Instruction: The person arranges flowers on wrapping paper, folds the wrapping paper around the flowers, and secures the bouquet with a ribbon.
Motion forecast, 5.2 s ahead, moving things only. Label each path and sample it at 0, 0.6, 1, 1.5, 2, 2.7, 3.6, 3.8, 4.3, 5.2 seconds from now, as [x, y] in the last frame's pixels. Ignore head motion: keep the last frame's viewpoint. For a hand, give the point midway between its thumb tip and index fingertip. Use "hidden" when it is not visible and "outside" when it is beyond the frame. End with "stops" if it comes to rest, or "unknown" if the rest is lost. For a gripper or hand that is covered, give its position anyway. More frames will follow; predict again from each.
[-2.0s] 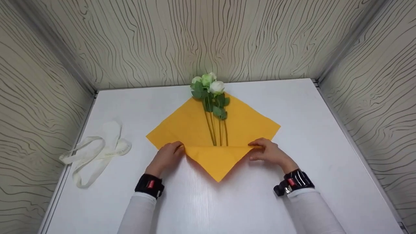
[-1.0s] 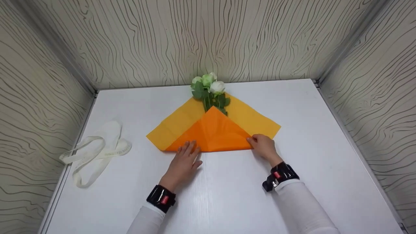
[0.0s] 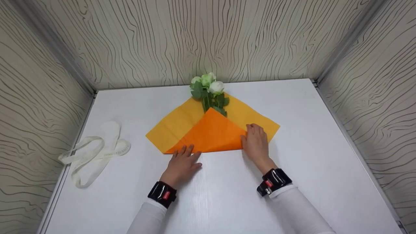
left hand: [206, 164] [205, 164] [204, 165] [202, 165] [179, 167] [214, 163] [198, 166] unknown
right hand: [247, 138] [209, 167] [224, 167] [245, 163] [265, 159] [226, 160] [256, 160] [257, 161] [250, 166] [233, 164]

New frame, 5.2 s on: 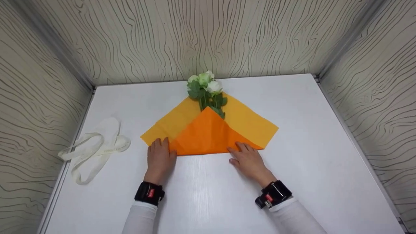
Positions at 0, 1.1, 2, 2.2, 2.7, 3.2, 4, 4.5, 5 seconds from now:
orange wrapping paper: [210, 130] [210, 130] [210, 130] [210, 130] [213, 129] [220, 128] stops
left hand: [177, 150] [172, 147] [163, 137] [160, 134] [192, 142] [206, 148] [210, 155] stops

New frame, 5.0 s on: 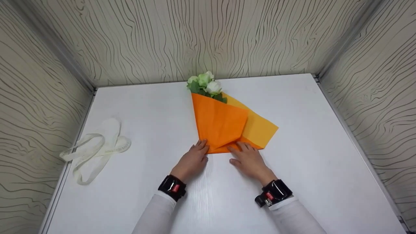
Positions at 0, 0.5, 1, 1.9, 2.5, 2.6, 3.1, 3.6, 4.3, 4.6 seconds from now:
orange wrapping paper: [222, 127] [222, 128] [222, 130] [223, 137] [225, 137] [224, 136] [224, 136] [224, 137] [224, 137] [225, 142]
bunch of white flowers: [206, 93] [206, 93] [206, 96] [204, 105] [206, 105] [206, 105] [206, 105] [206, 105] [206, 105] [207, 110]
left hand: [213, 156] [214, 158] [215, 165] [212, 155] [208, 139] [208, 141] [211, 161] [210, 181] [213, 160] [213, 167]
right hand: [234, 159] [242, 146] [225, 148] unknown

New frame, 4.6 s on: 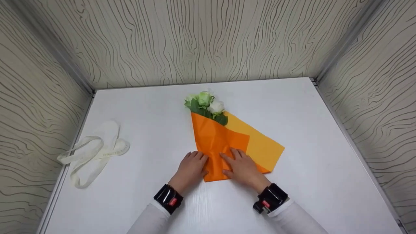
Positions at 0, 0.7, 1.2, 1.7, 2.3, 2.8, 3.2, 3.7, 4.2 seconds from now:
left hand: [213, 170] [208, 155] [203, 143] [203, 141] [201, 144] [210, 174] [211, 168] [203, 145] [199, 136]

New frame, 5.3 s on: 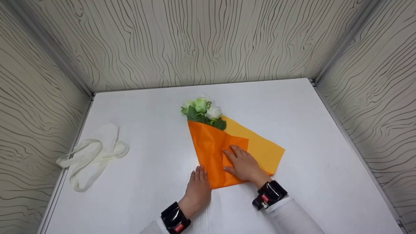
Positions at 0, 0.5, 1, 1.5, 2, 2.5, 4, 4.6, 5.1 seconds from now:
orange wrapping paper: [224, 150] [224, 141] [223, 141] [224, 141] [224, 141] [224, 141] [225, 140] [221, 139] [217, 138]
bunch of white flowers: [203, 118] [204, 111] stops
left hand: [213, 185] [212, 170] [216, 176] [219, 179] [225, 177] [229, 177] [240, 177] [228, 173] [223, 172]
right hand: [228, 164] [228, 156] [228, 155] [230, 152] [247, 162] [259, 177] [252, 170] [239, 168] [229, 170]

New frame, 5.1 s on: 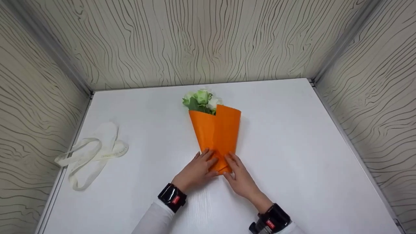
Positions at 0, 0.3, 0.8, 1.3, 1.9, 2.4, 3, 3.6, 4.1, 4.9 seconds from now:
orange wrapping paper: [216, 136] [214, 136] [211, 136] [207, 136] [204, 135] [202, 133] [202, 133] [201, 133] [202, 135] [204, 140]
left hand: [223, 171] [211, 167] [209, 158] [200, 148] [198, 153] [205, 155] [198, 153] [215, 162] [216, 169] [214, 166]
right hand: [229, 169] [224, 171] [219, 174] [224, 169] [223, 161] [219, 158] [216, 162] [218, 160] [218, 162] [220, 170]

